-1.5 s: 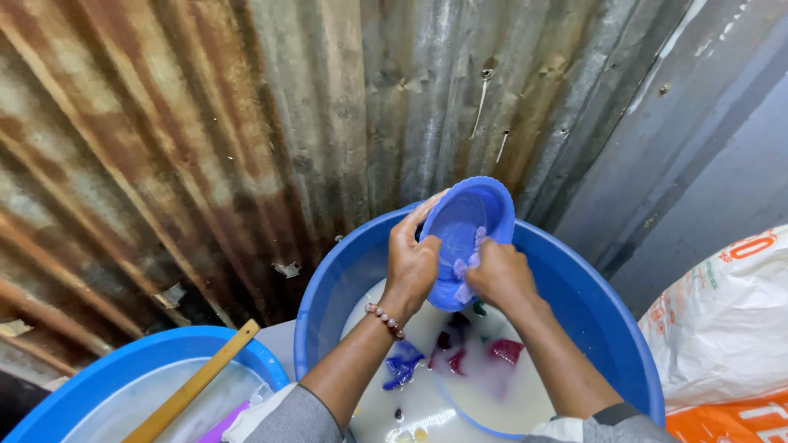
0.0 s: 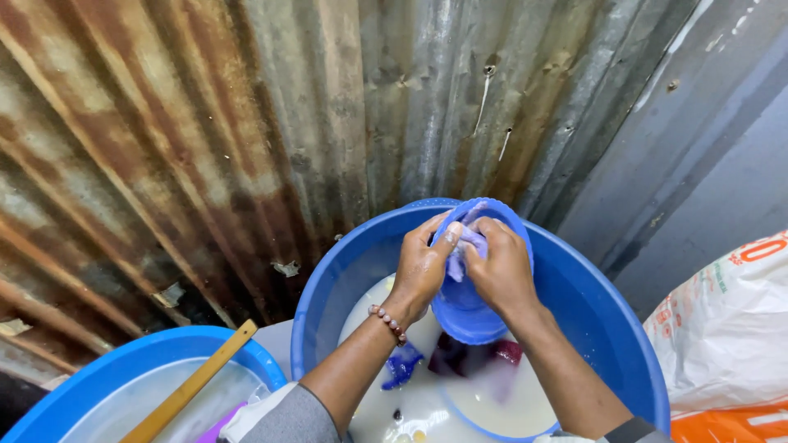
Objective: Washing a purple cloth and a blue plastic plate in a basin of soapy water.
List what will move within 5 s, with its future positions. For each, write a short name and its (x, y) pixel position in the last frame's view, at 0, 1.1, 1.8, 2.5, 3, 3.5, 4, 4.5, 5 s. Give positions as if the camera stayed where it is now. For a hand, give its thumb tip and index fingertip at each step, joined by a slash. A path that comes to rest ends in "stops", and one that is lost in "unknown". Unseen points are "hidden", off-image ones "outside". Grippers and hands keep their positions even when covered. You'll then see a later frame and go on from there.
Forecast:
blue plastic plate: (480, 273) (494, 265) (492, 261) (484, 229) (484, 226) (537, 197) (494, 239) (431, 332) (414, 357)
purple cloth: (465, 246) (447, 259) (445, 270) (442, 230) (416, 224) (411, 222) (371, 199) (374, 218) (403, 227)
left hand: (466, 222)/(466, 209) (451, 220)/(453, 210) (438, 214)/(445, 208) (446, 222)/(431, 201) (416, 207)/(428, 211) (403, 215)/(423, 213) (373, 203)/(385, 194) (383, 215)/(390, 213) (403, 239)/(399, 235)
right hand: (469, 246)/(471, 239) (448, 262)/(446, 253) (441, 269)/(434, 261) (493, 223)/(509, 196) (512, 214)/(520, 212) (528, 222)/(524, 219) (481, 262)/(449, 259) (443, 331)/(428, 338) (431, 317)/(440, 303)

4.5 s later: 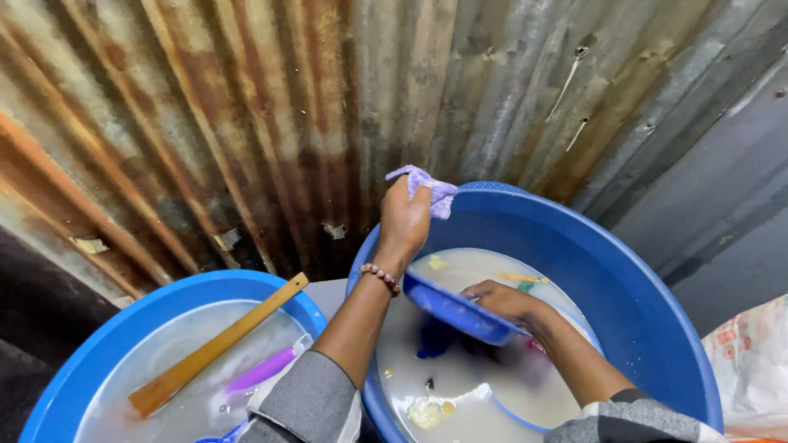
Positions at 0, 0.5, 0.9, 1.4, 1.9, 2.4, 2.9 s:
blue plastic plate: (463, 311) (440, 333) (441, 343) (455, 320) (455, 278) (493, 291) (525, 244)
purple cloth: (427, 190) (455, 203) (460, 207) (462, 204) (456, 192) (458, 193) (447, 194)
left hand: (438, 187)/(443, 187) (455, 215)/(448, 211) (461, 221)/(454, 210) (464, 223)/(458, 213) (460, 211)/(453, 202) (463, 211)/(455, 201) (451, 218)/(443, 210)
right hand: (476, 312)/(458, 317) (462, 298)/(473, 285) (452, 308)/(464, 299) (474, 283)/(484, 272) (469, 268)/(483, 273) (500, 263)/(508, 256) (556, 224)/(559, 220)

